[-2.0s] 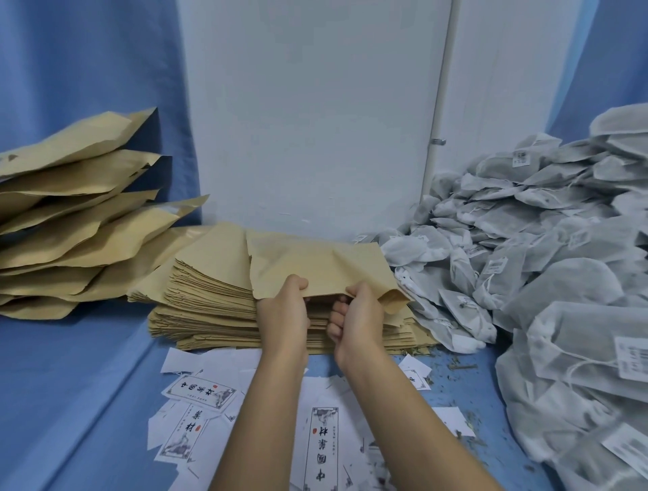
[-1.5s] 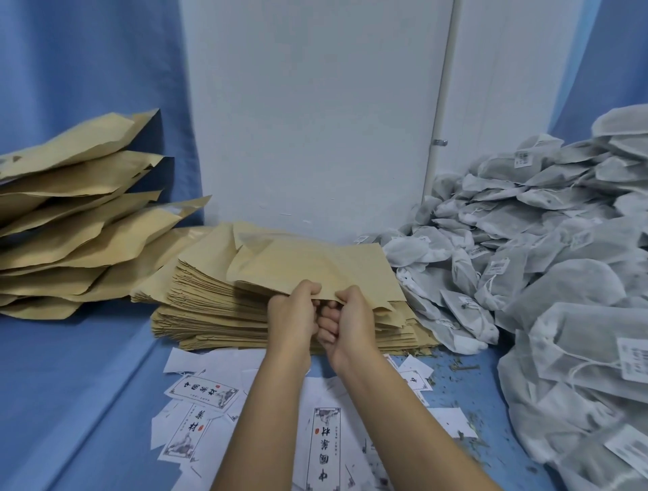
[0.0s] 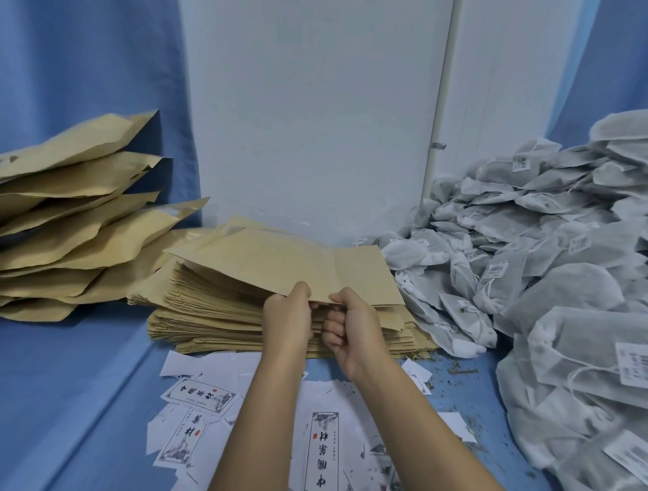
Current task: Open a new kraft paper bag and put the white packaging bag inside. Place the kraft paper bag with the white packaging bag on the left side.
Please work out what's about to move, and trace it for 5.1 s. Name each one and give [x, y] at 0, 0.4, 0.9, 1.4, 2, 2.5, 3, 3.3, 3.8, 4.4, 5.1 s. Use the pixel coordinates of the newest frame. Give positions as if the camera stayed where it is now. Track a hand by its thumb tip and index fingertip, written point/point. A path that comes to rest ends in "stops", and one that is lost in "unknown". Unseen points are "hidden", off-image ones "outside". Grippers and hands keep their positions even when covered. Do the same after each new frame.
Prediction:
filled kraft paper bag: [265, 263] [263, 262] [282, 264] [316, 271] [329, 272] [289, 265] [60, 86] [2, 93] outside [54, 289] [54, 289]
new kraft paper bag: [354, 273] [354, 273] [354, 273] [354, 273] [354, 273] [354, 273] [354, 273] [354, 273] [354, 273] [331, 274] [262, 235]
left hand: [305, 290]/[310, 303] [317, 299]/[324, 312] [311, 288]/[322, 308] [295, 291]/[300, 303] [246, 288]/[262, 296] [279, 286]/[275, 268] [108, 153]/[92, 139] [37, 132]/[51, 132] [77, 185]/[73, 178] [257, 268]/[276, 265] [223, 257]/[239, 227]
right hand: [329, 299]/[343, 307] [320, 299]/[327, 313] [329, 289]/[331, 310] [342, 296]/[353, 308] [348, 298]/[358, 311] [355, 286]/[348, 293] [173, 167]/[174, 156] [92, 126]/[96, 128] [187, 197]/[183, 185] [300, 292]/[298, 280] [334, 306]/[308, 269]

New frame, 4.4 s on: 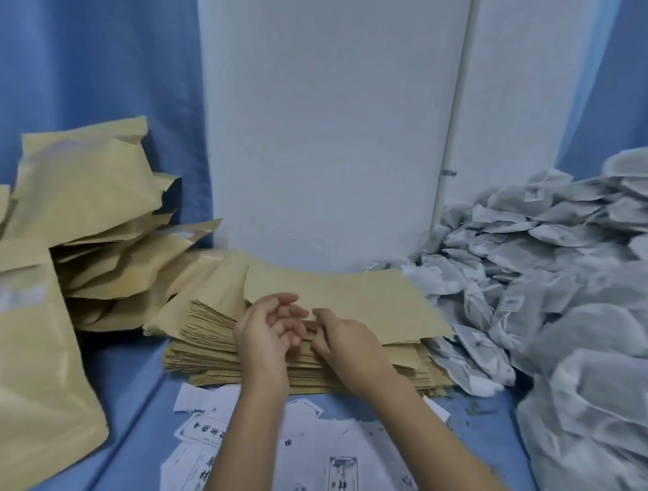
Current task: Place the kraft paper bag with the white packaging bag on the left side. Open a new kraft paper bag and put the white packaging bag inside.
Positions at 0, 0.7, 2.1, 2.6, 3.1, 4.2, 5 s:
new kraft paper bag: [344, 302] [277, 264] [322, 297] [321, 297] [346, 220] [329, 299] [340, 291]
left hand: [275, 302]/[295, 301] [242, 291]/[259, 262] [331, 311]/[334, 310] [273, 329]/[284, 291] [314, 295]/[320, 309] [294, 292]/[292, 276] [296, 283]/[293, 269]
right hand: [316, 325]/[313, 310] [350, 340]/[324, 302] [336, 337]/[342, 330] [379, 314]/[372, 312] [348, 320]/[315, 281] [373, 303]/[386, 273] [432, 331]/[418, 323]

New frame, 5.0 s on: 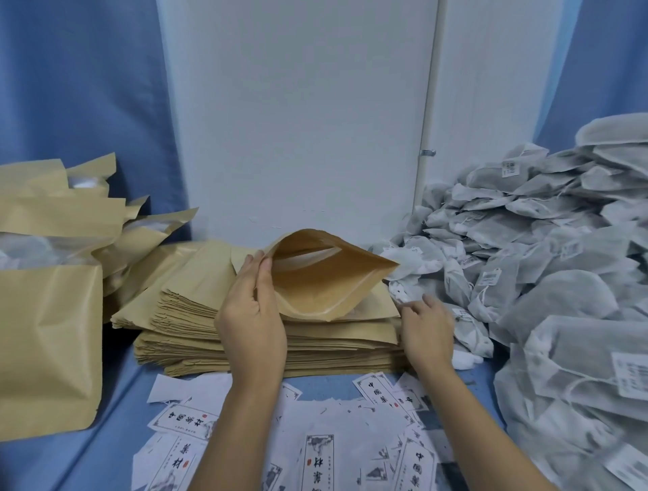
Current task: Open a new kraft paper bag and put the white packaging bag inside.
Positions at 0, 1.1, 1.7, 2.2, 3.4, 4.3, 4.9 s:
new kraft paper bag: [316, 273] [286, 252] [292, 273] [312, 277] [365, 276] [361, 279] [303, 260]
white sachet bunch: [427, 319] [352, 294] [315, 289] hidden [361, 268] [353, 272] [297, 254]
white sachet bunch: [468, 336] [468, 336] [468, 336] [468, 336] [452, 327] [444, 312] [395, 295]
left hand: [263, 264]/[262, 252] [212, 259]/[225, 271] [265, 276]/[262, 257] [295, 279]/[293, 262] [328, 268]/[326, 255] [316, 268]/[316, 255] [264, 257]/[261, 244]
right hand: [411, 309]/[398, 302] [371, 269]/[364, 253] [334, 286]/[314, 279] [316, 268]/[303, 283] [442, 330]/[450, 324] [440, 332]/[432, 315] [401, 294]/[390, 294]

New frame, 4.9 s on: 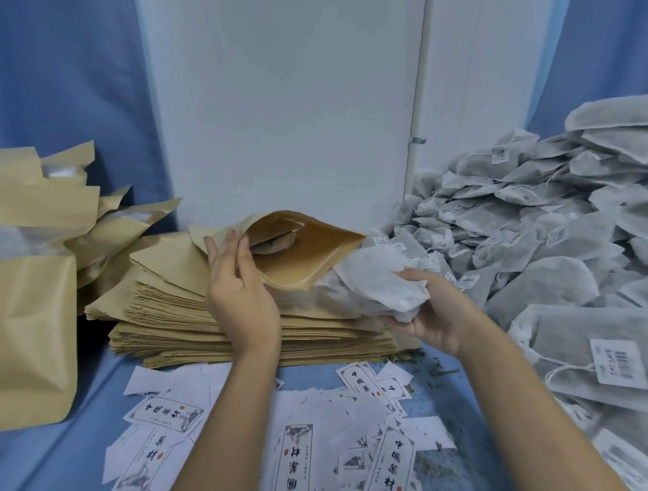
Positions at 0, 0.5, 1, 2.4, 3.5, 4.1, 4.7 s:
new kraft paper bag: [283, 248] [307, 264] [325, 267] [324, 249] [326, 250] [317, 263] [314, 262]
white sachet bunch: [375, 281] [345, 275] hidden [319, 242] hidden hidden hidden
white sachet bunch: hidden [399, 259] [399, 259] [401, 272] [337, 252] [317, 261] [295, 271]
left hand: [241, 244]/[240, 232] [292, 266]/[289, 252] [314, 262]/[312, 248] [276, 234]/[287, 234] [316, 256]/[311, 247] [305, 264]/[304, 254] [274, 274]/[283, 260]
right hand: [384, 281]/[373, 282] [357, 285]/[346, 276] [332, 260]/[321, 264] [395, 271]/[412, 277] [338, 253]/[327, 242] [316, 260]/[307, 260] [312, 250]/[315, 264]

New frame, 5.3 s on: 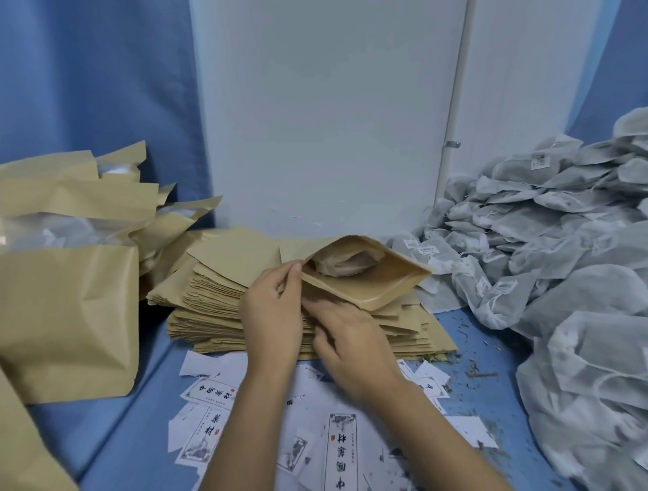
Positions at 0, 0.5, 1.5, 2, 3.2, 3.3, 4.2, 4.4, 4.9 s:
new kraft paper bag: [352, 269] [339, 265] [344, 269] [342, 270] [343, 268] stops
white printed label card: hidden [299, 387] [300, 381] [298, 380] [343, 278] [337, 276] hidden hidden hidden
left hand: [293, 263]/[302, 258] [266, 250]/[278, 244] [279, 254]/[296, 261] [276, 255]/[289, 255] [281, 260]/[293, 254] [283, 260]/[295, 255] [297, 262]/[308, 260] [297, 261]/[309, 260] [296, 262]/[301, 257]
right hand: [317, 325]/[302, 303] [326, 327]/[329, 304] [293, 376]/[289, 348] [290, 382]/[290, 349] [363, 293]/[349, 282] [352, 285]/[343, 281] [327, 260]/[316, 265] [324, 263]/[320, 271] [339, 288]/[322, 299]

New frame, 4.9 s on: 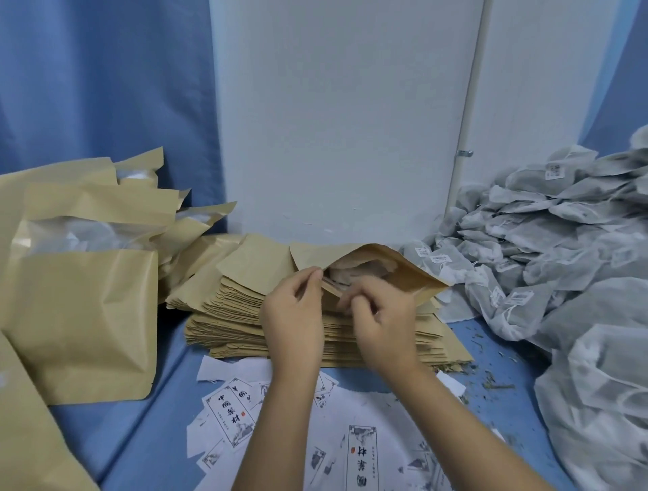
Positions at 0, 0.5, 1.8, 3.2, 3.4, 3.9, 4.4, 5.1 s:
new kraft paper bag: [364, 272] [371, 279] [361, 282] [330, 278] [310, 274] [300, 273] [288, 268] [309, 277]
left hand: [314, 269]/[319, 265] [313, 262]/[331, 282] [323, 298]/[319, 305] [332, 298]/[332, 310] [330, 297]/[326, 308] [333, 300]/[327, 308] [331, 306]/[328, 317] [313, 295]/[320, 314]
right hand: [358, 296]/[340, 306] [338, 291]/[343, 307] [353, 302]/[357, 316] [344, 303]/[353, 317] [345, 309]/[359, 319] [348, 309]/[359, 320] [337, 309]/[351, 322] [353, 302]/[358, 318]

